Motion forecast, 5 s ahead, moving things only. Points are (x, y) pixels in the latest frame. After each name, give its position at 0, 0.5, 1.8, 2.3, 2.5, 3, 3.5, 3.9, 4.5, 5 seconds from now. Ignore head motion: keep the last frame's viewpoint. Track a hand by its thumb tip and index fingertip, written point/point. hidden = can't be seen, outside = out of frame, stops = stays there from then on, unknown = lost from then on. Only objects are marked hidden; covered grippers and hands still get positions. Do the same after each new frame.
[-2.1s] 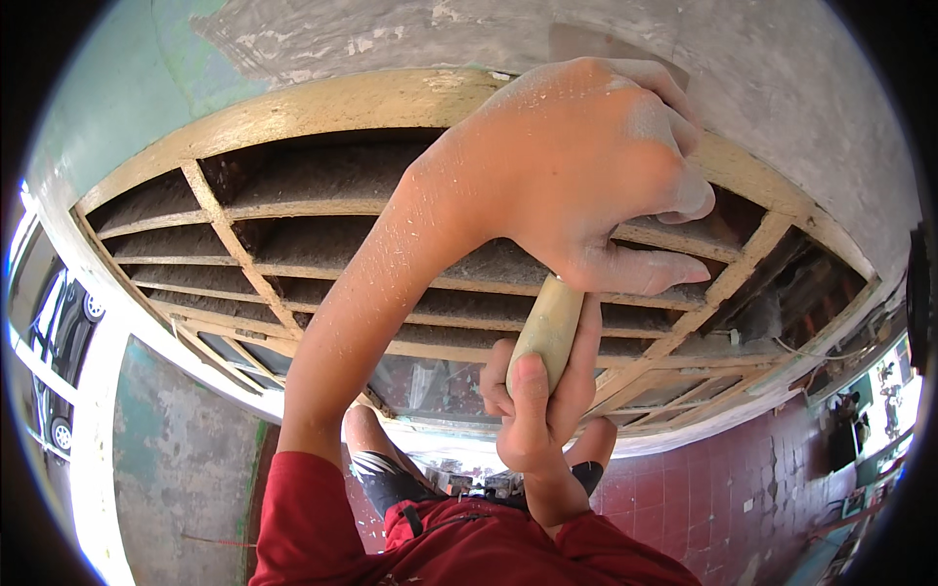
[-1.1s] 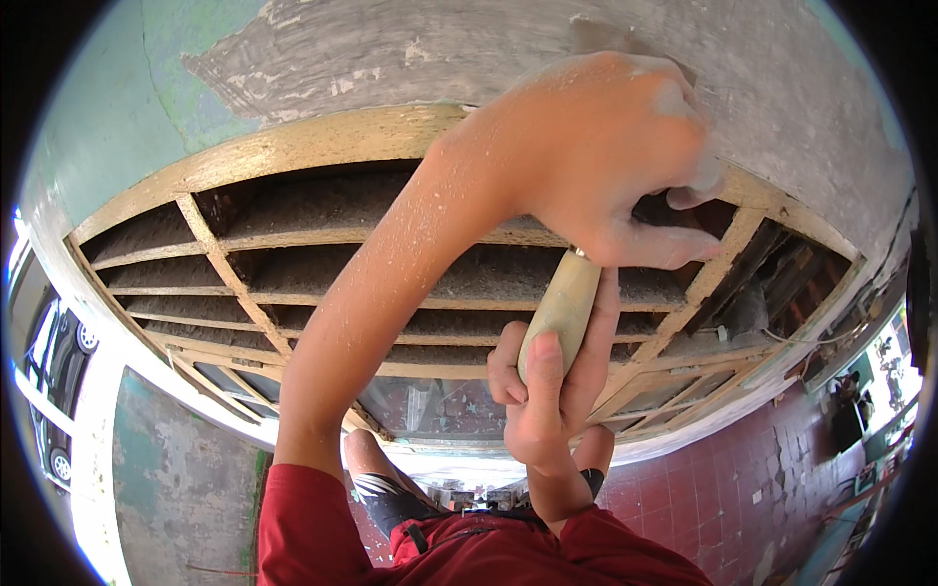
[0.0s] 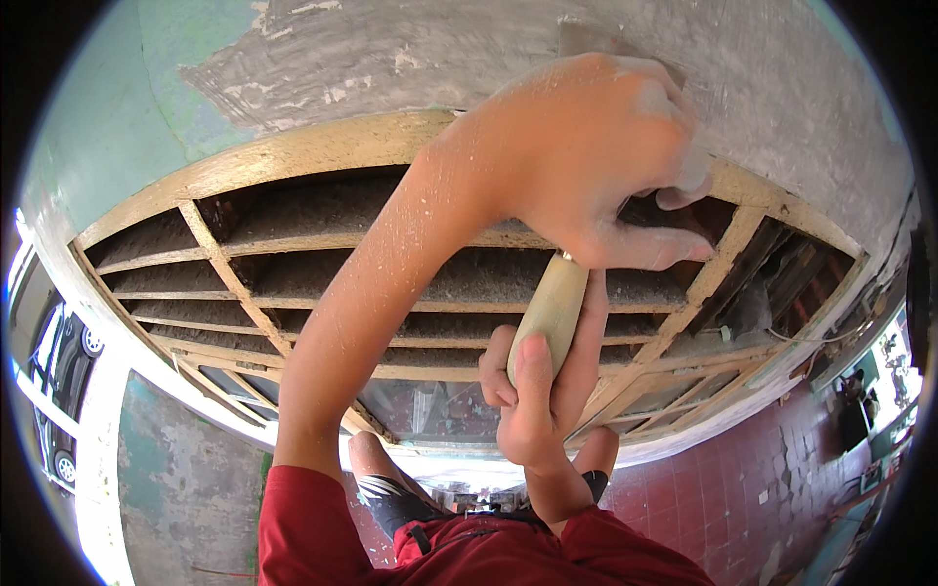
wooden-handled paint scraper: (561, 287) (563, 280) (556, 294) (561, 286) (562, 280) (558, 293) (569, 287) (572, 284) (570, 285) (592, 275)
left hand: (685, 252)/(646, 184) (685, 250)/(645, 182) (682, 253)/(638, 189) (680, 254)/(639, 186) (681, 249)/(635, 180) (678, 262)/(642, 191) (684, 257)/(648, 202) (687, 256)/(649, 196) (686, 259)/(649, 196) (703, 246)/(669, 190)
right hand: (540, 334)/(581, 241) (544, 326)/(588, 236) (539, 339)/(575, 244) (539, 334)/(577, 242) (542, 324)/(584, 234) (537, 343)/(577, 247) (548, 335)/(591, 248) (551, 335)/(593, 245) (550, 332)/(589, 243) (573, 324)/(610, 237)

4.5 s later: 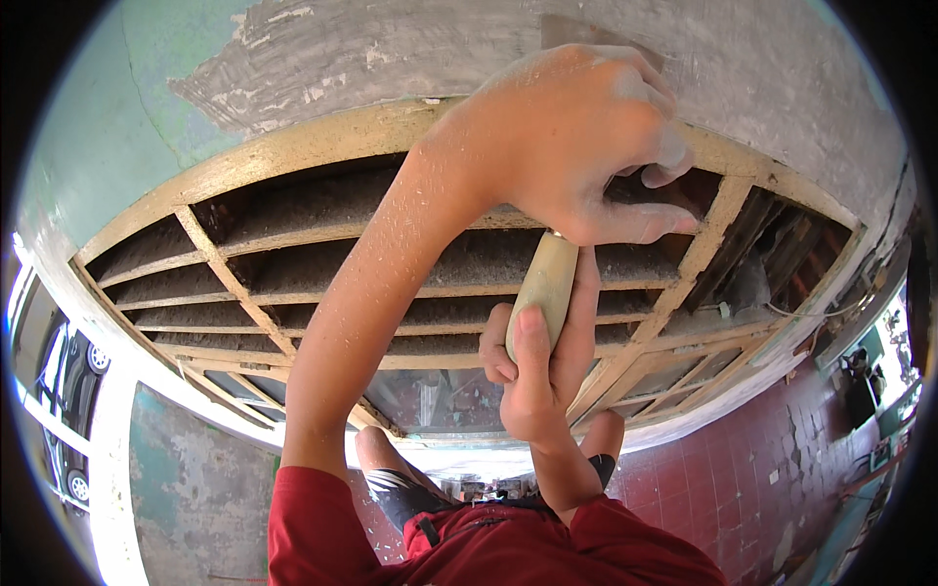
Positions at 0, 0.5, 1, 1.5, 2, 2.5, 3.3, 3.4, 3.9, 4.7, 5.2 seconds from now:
wooden-handled paint scraper: (553, 261) (574, 250) (577, 252) (579, 262) (569, 270) (569, 270) (574, 282) (579, 273) (567, 285) stops
left hand: (667, 228)/(626, 169) (683, 215)/(646, 162) (691, 216)/(659, 168) (691, 228)/(652, 172) (676, 231)/(639, 179) (678, 233)/(640, 180) (668, 239)/(649, 193) (677, 232)/(653, 188) (672, 242)/(640, 192) (656, 230)/(637, 191) (658, 235)/(637, 189)
right hand: (534, 307)/(572, 221) (556, 298)/(591, 213) (555, 300)/(587, 217) (559, 301)/(592, 221) (548, 315)/(583, 232) (552, 314)/(589, 230) (562, 311)/(592, 240) (566, 310)/(595, 235) (553, 317)/(579, 243) stops

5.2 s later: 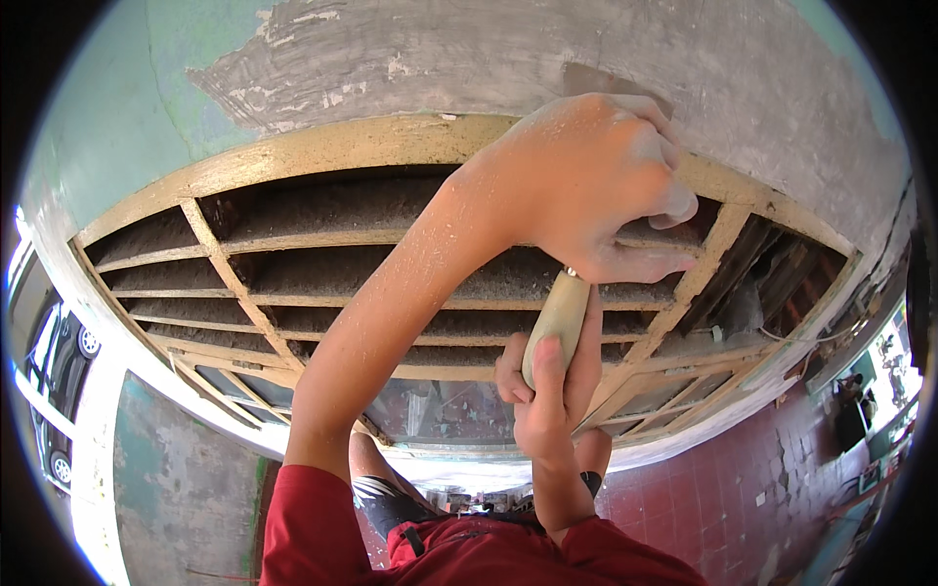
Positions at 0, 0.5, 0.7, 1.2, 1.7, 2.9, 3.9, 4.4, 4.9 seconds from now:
wooden-handled paint scraper: (567, 297) (568, 302) (576, 297) (571, 295) (534, 315) (483, 312) (465, 313) (462, 315) (456, 297)
left hand: (658, 259)/(641, 214) (664, 266)/(640, 218) (673, 261)/(644, 212) (667, 258)/(638, 215) (613, 257)/(580, 222) (583, 250)/(529, 209) (561, 247)/(516, 208) (567, 244)/(515, 200) (568, 233)/(515, 193)
right hand: (551, 332)/(575, 263) (553, 333)/(572, 269) (560, 332)/(574, 266) (555, 329)/(573, 264) (525, 351)/(544, 275) (473, 352)/(502, 267) (454, 351)/(478, 266) (449, 347)/(490, 259) (442, 339)/(480, 251)

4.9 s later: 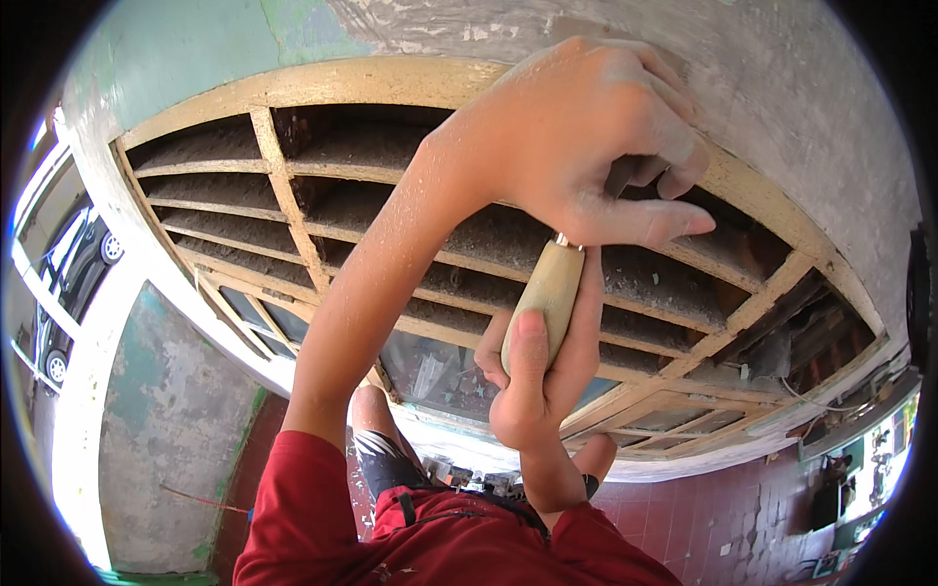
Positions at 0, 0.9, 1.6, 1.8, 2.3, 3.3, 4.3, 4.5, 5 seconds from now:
wooden-handled paint scraper: (554, 270) (539, 285) (544, 278) (538, 288) (541, 267) (539, 281) (531, 278) stops
left hand: (681, 235)/(637, 183) (658, 253)/(618, 196) (663, 238)/(626, 186) (656, 245)/(621, 196) (657, 227)/(623, 179) (640, 237)/(607, 194) (650, 233)/(606, 188) (645, 226)/(602, 185) (643, 229)/(595, 185)
right hand: (531, 309)/(577, 229) (515, 316)/(556, 241) (524, 309)/(559, 235) (519, 317)/(554, 245) (523, 302)/(553, 227) (518, 321)/(553, 241) (507, 312)/(556, 229) stops

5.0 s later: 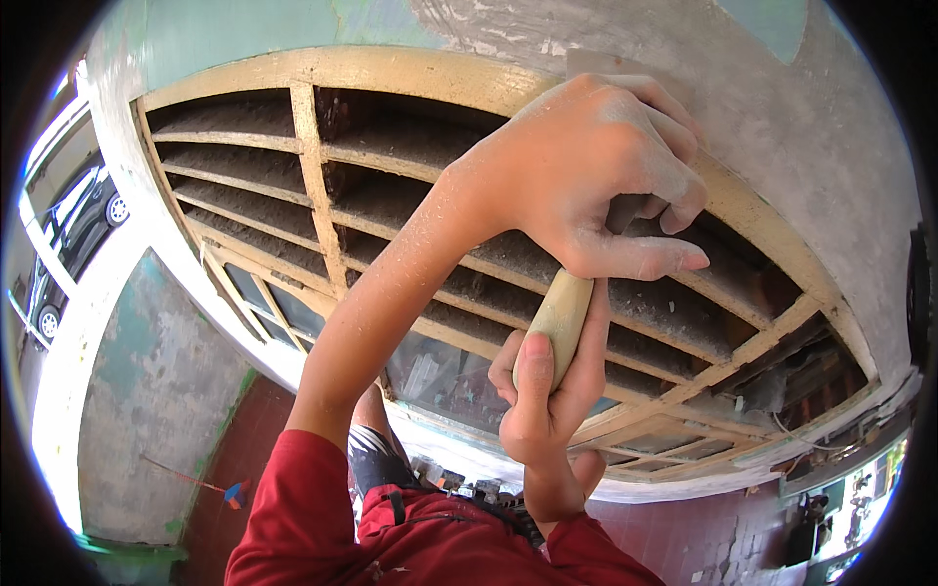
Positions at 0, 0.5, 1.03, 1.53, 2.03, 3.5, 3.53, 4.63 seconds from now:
wooden-handled paint scraper: (566, 297) (572, 295) (573, 291) (564, 302) (568, 306) (557, 302) (561, 298) (540, 302)
left hand: (683, 264)/(643, 216) (687, 265)/(646, 213) (690, 263)/(646, 212) (677, 267)/(640, 215) (681, 265)/(642, 213) (660, 266)/(615, 220) stops
right hand: (539, 332)/(589, 253) (548, 331)/(597, 254) (545, 327)/(592, 251) (543, 334)/(588, 258) (540, 341)/(591, 260) (527, 335)/(581, 263) (528, 332)/(583, 261) (518, 322)/(571, 256)

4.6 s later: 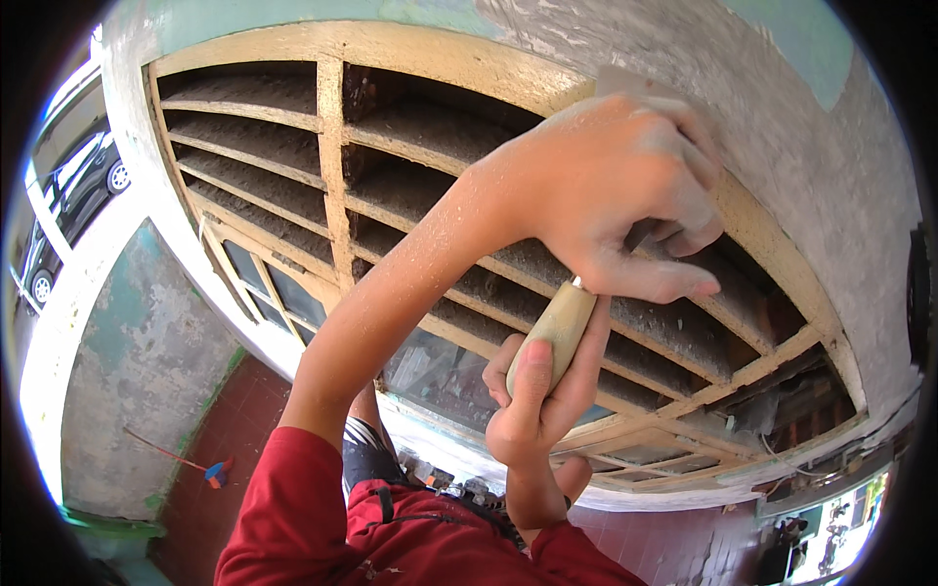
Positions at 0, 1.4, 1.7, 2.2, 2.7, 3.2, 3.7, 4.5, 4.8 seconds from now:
wooden-handled paint scraper: (566, 309) (574, 311) (574, 311) (571, 311) (572, 303) (580, 276) (574, 289) (562, 286) (560, 267)
left hand: (690, 286)/(650, 231) (696, 296)/(661, 238) (693, 294)/(658, 239) (695, 293)/(658, 234) (692, 281)/(655, 227) (701, 256)/(664, 205) (684, 262)/(646, 215) (676, 251)/(641, 204) (668, 238)/(626, 194)
right hand: (543, 328)/(595, 265) (551, 332)/(599, 268) (551, 333)/(597, 269) (545, 338)/(595, 269) (544, 333)/(592, 263) (550, 311)/(597, 242) (543, 321)/(593, 253) (537, 317)/(584, 248) (531, 306)/(577, 235)

